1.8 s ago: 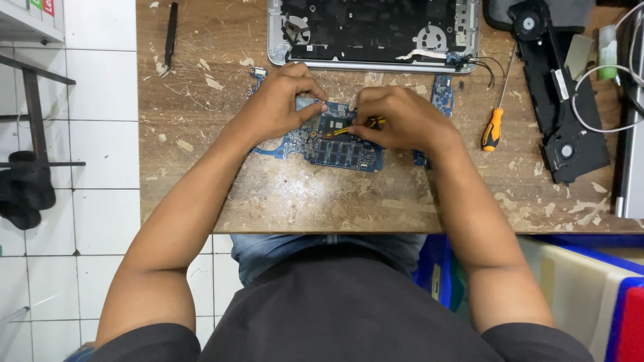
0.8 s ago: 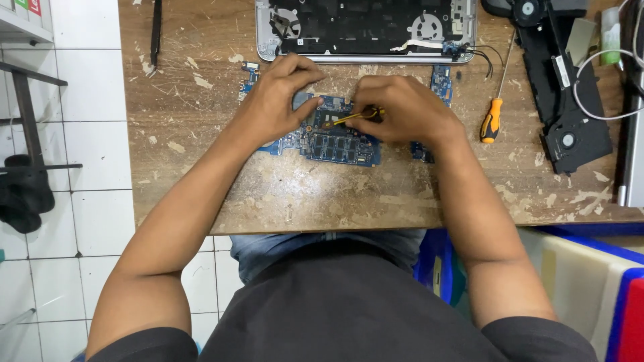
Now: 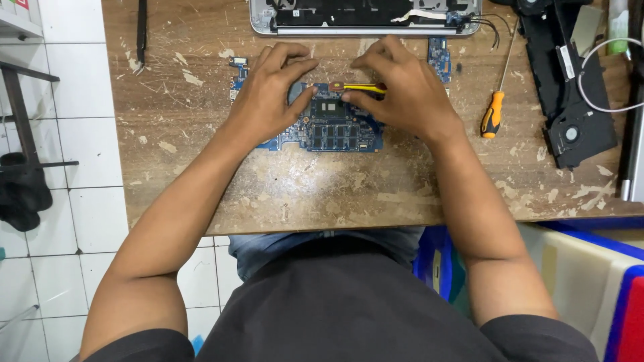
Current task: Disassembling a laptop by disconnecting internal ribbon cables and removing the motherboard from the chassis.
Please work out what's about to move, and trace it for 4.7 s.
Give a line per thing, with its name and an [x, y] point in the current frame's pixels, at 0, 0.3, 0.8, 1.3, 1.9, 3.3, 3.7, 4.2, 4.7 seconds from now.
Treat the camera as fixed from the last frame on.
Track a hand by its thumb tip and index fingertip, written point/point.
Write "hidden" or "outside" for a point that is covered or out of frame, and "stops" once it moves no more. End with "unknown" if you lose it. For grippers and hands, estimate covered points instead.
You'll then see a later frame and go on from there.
small yellow and black cleaning brush: [362, 87] [345, 98] [340, 101] [342, 105] [345, 107] [349, 108] [357, 109] [355, 111] [351, 111]
left hand: [316, 90]/[317, 60] [315, 91]/[317, 70] [317, 91]/[318, 75] stops
right hand: [345, 99]/[356, 66] [346, 93]/[354, 90] [336, 106]/[353, 98] [342, 109]/[357, 103] [342, 110]/[359, 102] [349, 111]/[370, 105] [358, 110]/[382, 106] [356, 112]/[377, 106] [352, 112]/[375, 107]

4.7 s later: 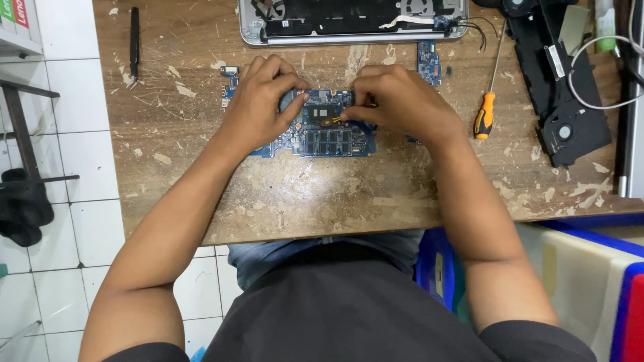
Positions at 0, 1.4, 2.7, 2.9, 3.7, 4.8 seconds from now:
small yellow and black cleaning brush: [342, 118] [328, 102] [354, 117] [353, 118] [320, 112] [330, 106]
right hand: [344, 119]/[366, 113] [330, 105]/[355, 103] [358, 118]/[385, 114] [354, 120]/[381, 116] [322, 115]/[343, 107] [334, 107]/[358, 105]

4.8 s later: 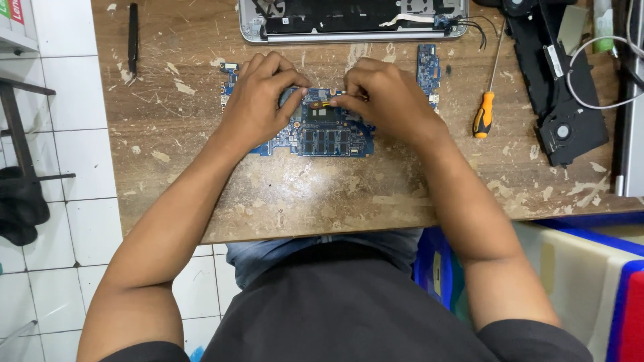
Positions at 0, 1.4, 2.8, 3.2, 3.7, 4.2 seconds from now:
small yellow and black cleaning brush: [330, 104] [328, 118] [333, 115] [331, 119] [326, 103] [334, 103]
right hand: [334, 105]/[359, 103] [332, 119]/[356, 116] [336, 118]/[363, 113] [333, 121]/[358, 116] [330, 105]/[355, 102] [337, 106]/[364, 104]

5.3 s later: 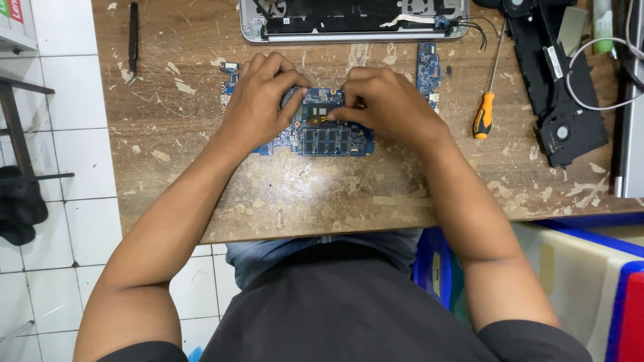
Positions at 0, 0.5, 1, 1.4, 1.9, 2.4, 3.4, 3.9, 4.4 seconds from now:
small yellow and black cleaning brush: [329, 118] [335, 118] [339, 117] [316, 111] [319, 101] [328, 101] [325, 102] [325, 101] [330, 100]
right hand: [333, 119]/[358, 115] [338, 120]/[364, 117] [342, 117]/[367, 112] [319, 114]/[344, 106] [320, 102]/[346, 98] [330, 103]/[361, 104] [329, 104]/[357, 105] [330, 105]/[355, 102] [334, 103]/[355, 99]

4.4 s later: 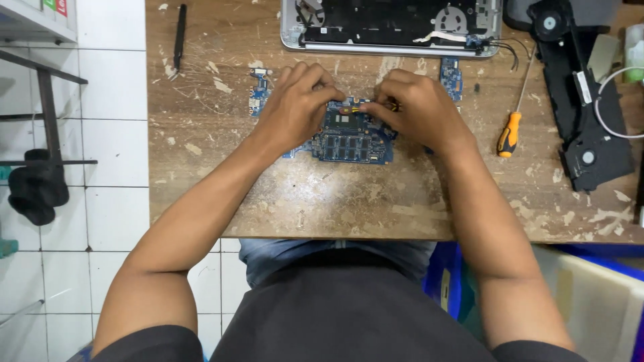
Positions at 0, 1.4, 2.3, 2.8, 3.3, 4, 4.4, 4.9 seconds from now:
small yellow and black cleaning brush: [360, 109] [341, 117] [341, 125] [361, 131] [362, 127] [357, 128] [356, 128] [360, 124]
left hand: [326, 99]/[342, 96] [326, 102]/[343, 104] [326, 102]/[340, 106] [324, 102]/[343, 103] [322, 104]/[340, 108] [314, 99]/[333, 107] [312, 103]/[331, 111] [320, 105]/[337, 115]
right hand: [364, 111]/[385, 109] [350, 116]/[367, 121] [350, 122]/[365, 126] [366, 132]/[388, 130] [364, 129]/[386, 121] [358, 129]/[383, 121] stops

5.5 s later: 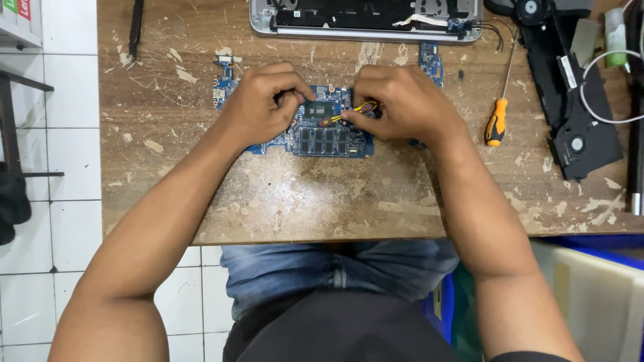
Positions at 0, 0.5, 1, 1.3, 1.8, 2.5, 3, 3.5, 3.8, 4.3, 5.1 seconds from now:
small yellow and black cleaning brush: [348, 114] [343, 114] [337, 112] [338, 114] [344, 114] [361, 108] [361, 99] [339, 101] stops
left hand: [294, 91]/[313, 100] [292, 91]/[311, 101] [294, 91]/[311, 101] [298, 95]/[313, 105] [299, 101]/[312, 108] [326, 127]/[331, 93] [322, 153]/[336, 84] [322, 155]/[336, 80] [325, 147]/[333, 81] [326, 139]/[333, 84] [325, 124]/[331, 83]
right hand: [346, 113]/[361, 109] [343, 115]/[359, 112] [341, 114]/[357, 112] [340, 114]/[356, 113] [346, 116]/[358, 114] [359, 109]/[367, 102] [364, 101]/[368, 95] [342, 101]/[352, 99] stops

